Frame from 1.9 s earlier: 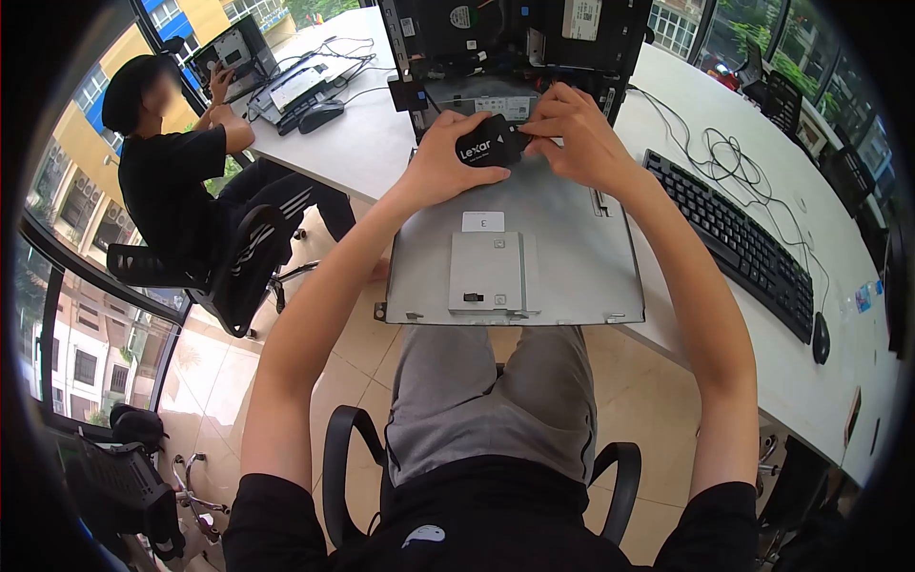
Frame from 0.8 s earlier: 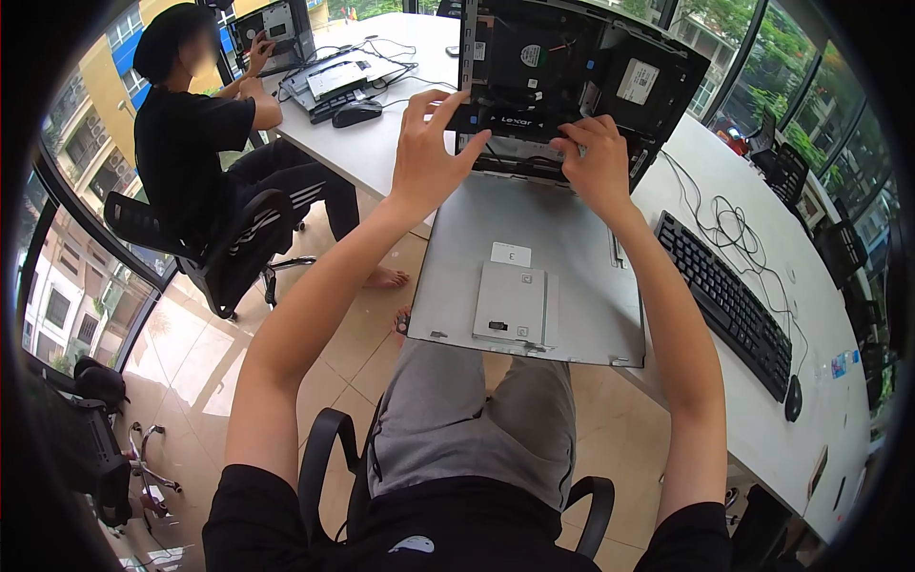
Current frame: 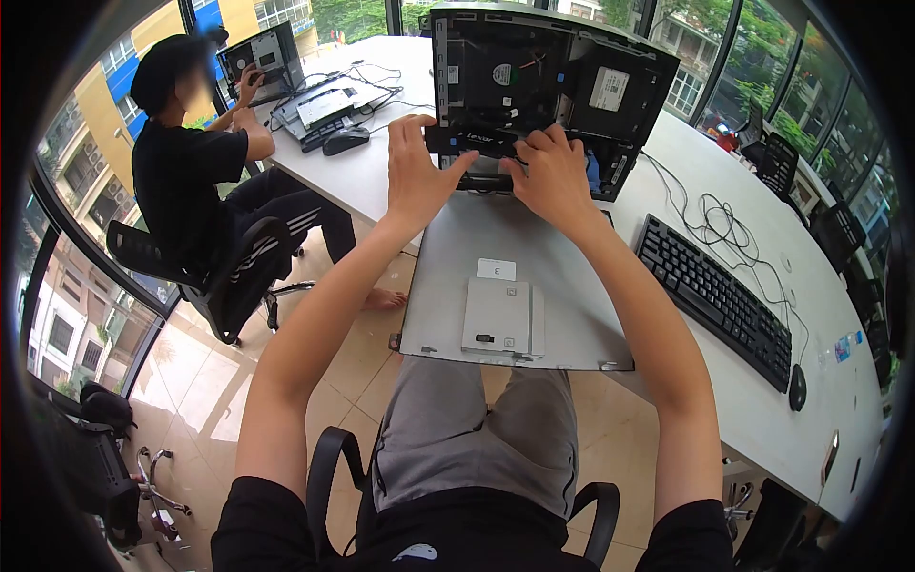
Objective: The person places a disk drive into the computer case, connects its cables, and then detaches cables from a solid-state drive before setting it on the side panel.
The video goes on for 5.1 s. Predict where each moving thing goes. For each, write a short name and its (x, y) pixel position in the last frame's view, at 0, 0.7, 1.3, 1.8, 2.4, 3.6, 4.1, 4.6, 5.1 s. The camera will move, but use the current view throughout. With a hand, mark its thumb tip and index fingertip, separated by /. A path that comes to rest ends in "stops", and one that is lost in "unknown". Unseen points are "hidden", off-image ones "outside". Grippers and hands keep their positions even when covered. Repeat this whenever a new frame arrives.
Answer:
black disk drive with white label: (610, 90) (610, 90) (611, 91) (611, 90) (605, 90) (593, 154) (564, 237) (574, 240) (576, 241)
left hand: (470, 152)/(432, 118) (473, 128)/(429, 85) (591, 90)/(551, 62) (595, 81)/(553, 58) (586, 80)/(555, 59) (562, 123)/(533, 112) (536, 211)/(520, 218) (544, 218)/(525, 211) (431, 191)/(427, 190)
right hand: (512, 163)/(519, 153) (539, 149)/(552, 128) (648, 98)/(661, 95) (653, 107)/(659, 102) (651, 107)/(656, 102) (693, 72)/(689, 59) (603, 294)/(583, 182) (597, 292)/(588, 201) (581, 257)/(591, 179)

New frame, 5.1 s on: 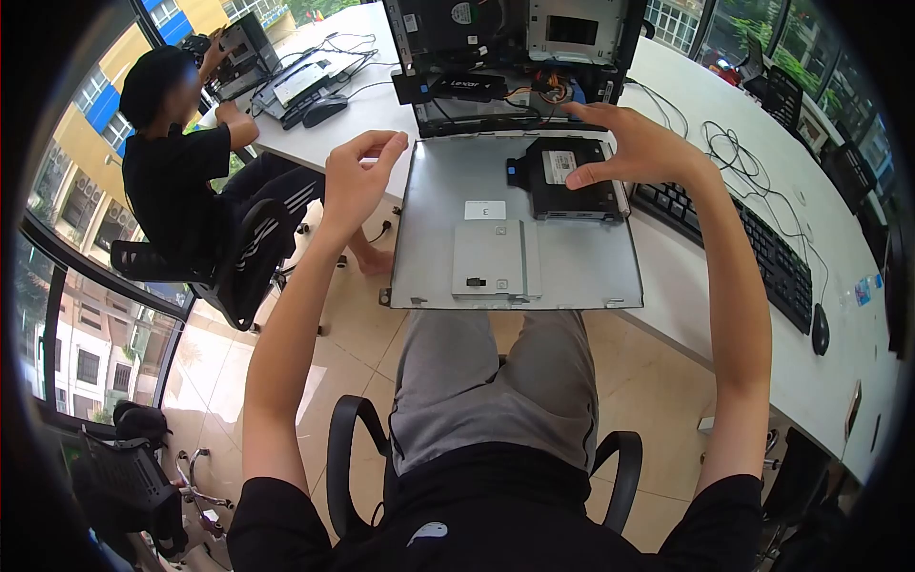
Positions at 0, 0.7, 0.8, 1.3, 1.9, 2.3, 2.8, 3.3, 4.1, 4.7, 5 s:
left hand: (403, 140)/(402, 140) (417, 146)/(409, 156) (417, 146)/(407, 157) (413, 149)/(405, 158) (411, 146)/(401, 156) (412, 147)/(404, 157) (423, 152)/(425, 144) (437, 200)/(467, 212) (438, 201)/(473, 208) (429, 140)/(427, 144) (437, 149)/(424, 157)
right hand: (571, 187)/(574, 106) (616, 190)/(639, 218) (620, 200)/(639, 222) (632, 231)/(642, 235) (632, 215)/(640, 223) stops

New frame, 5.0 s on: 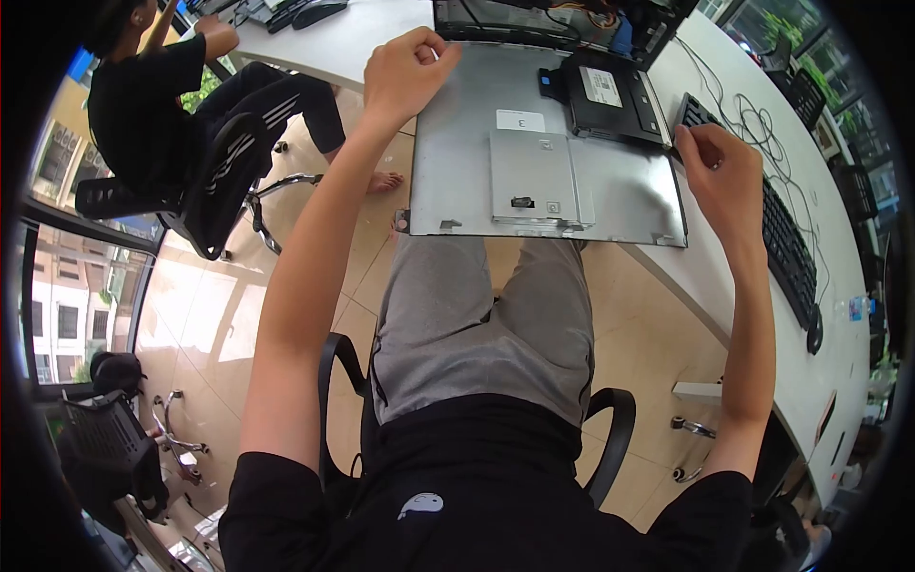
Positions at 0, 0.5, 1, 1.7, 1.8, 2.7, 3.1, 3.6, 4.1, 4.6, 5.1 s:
black Lexar SSD: outside outside outside outside outside outside outside outside (538, 14) (521, 34) (506, 31)
left hand: (458, 51)/(440, 60) (461, 58)/(435, 66) (458, 61)/(437, 67) (462, 58)/(438, 66) (464, 58)/(439, 65) (463, 58)/(439, 66) (465, 57)/(442, 69) (461, 22)/(456, 41) outside/(515, 21) (497, 29)/(500, 32) (477, 31)/(481, 33)
right hand: (679, 140)/(681, 146) (539, 212)/(536, 202) (534, 209)/(535, 206) (537, 212)/(539, 209) (535, 212)/(537, 208) (564, 164)/(561, 149) (560, 28)/(566, 9) (559, 18)/(560, 5) (594, 42)/(589, 21) (582, 54)/(579, 35) (575, 47)/(570, 24)

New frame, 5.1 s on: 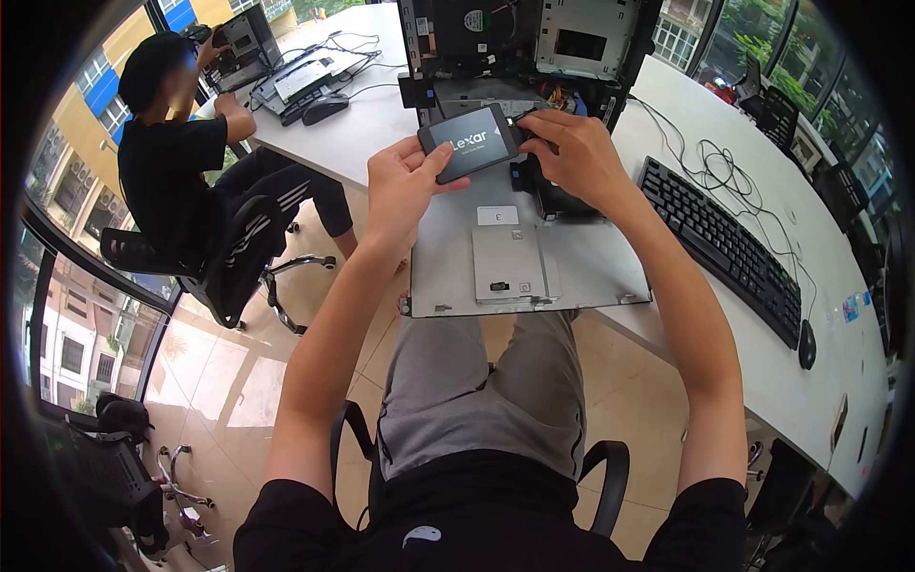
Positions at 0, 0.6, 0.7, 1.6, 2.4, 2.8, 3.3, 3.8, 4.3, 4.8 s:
black Lexar SSD: (469, 142) (427, 151) (429, 156) (427, 165) (464, 186) stops
black disk drive with white label: (562, 197) (562, 197) (562, 197) (562, 197) (562, 197) (569, 177) (582, 183) (652, 91) (600, 29) (582, 28)
multicolored SATA power cable: (550, 103) (514, 113) (556, 110) stops
left hand: (447, 143)/(452, 142) (402, 150)/(409, 144) (406, 154)/(413, 148) (402, 160)/(398, 148) (452, 183)/(437, 159) (496, 187)/(490, 163) (514, 142)/(510, 114) outside (565, 18)/outside (531, 44)/outside
right hand: (529, 143)/(523, 124) (523, 135)/(523, 92) (518, 141)/(516, 98) (525, 124)/(520, 99) (583, 160)/(592, 141) (603, 231)/(582, 137) (607, 234)/(590, 141) (663, 167)/(665, 46) (604, 84)/outside (593, 78)/outside

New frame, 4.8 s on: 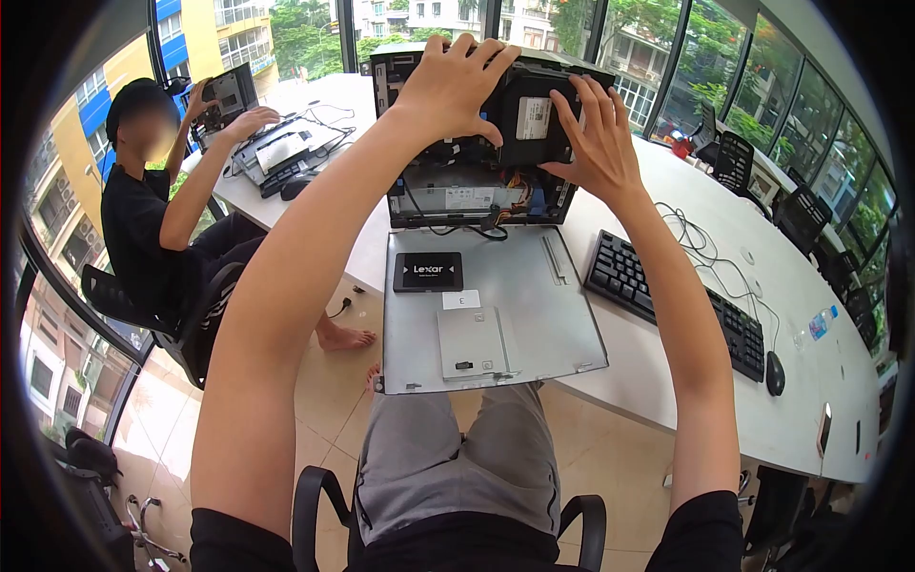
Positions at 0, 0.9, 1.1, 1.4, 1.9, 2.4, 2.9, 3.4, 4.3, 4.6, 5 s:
black Lexar SSD: (427, 272) (427, 272) (427, 272) (427, 272) (427, 272) (427, 272) (437, 257) (431, 233) (429, 243) (430, 242) (429, 250)
left hand: (493, 135)/(511, 47) (493, 128)/(510, 48) (500, 129)/(509, 48) (506, 128)/(510, 48) (509, 125)/(508, 49) (462, 258)/(462, 211) (441, 281)/(438, 232) (427, 264)/(422, 207) (434, 280)/(427, 215) (435, 280)/(426, 214) (447, 292)/(431, 219)
right hand: (549, 163)/(552, 90) (549, 163)/(553, 95) (557, 156)/(565, 95) (588, 125)/(611, 110) (581, 145)/(591, 119) (516, 202)/(523, 184) (499, 203)/(498, 190) (479, 222)/(470, 204) (477, 233)/(468, 215) (478, 232)/(469, 214) (472, 242)/(463, 222)

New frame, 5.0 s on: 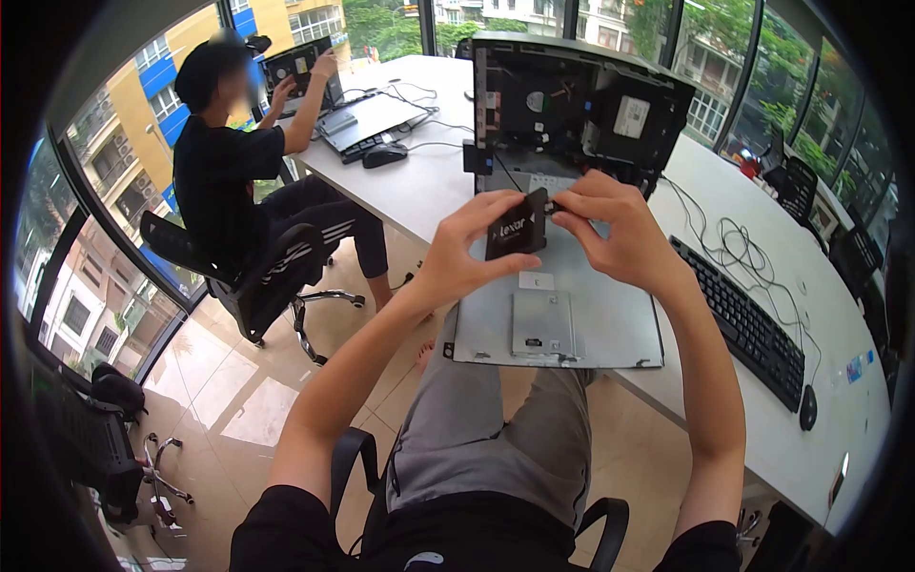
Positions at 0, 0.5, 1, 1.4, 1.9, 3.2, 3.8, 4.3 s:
black Lexar SSD: (516, 227) (518, 235) (500, 190) (508, 204) (524, 212) (537, 218) stops
multicolored SATA power cable: (600, 186) (600, 186) (600, 186) (594, 182) (585, 205) (581, 211) stops
left hand: (531, 268)/(523, 198) (532, 270)/(527, 206) (521, 220)/(501, 170) (528, 229)/(508, 179) (544, 238)/(529, 190) (555, 244)/(542, 195) stops
right hand: (561, 224)/(555, 204) (569, 228)/(553, 210) (590, 188)/(580, 154) (591, 234)/(582, 206) (591, 219)/(589, 205) (581, 224)/(577, 213) stops

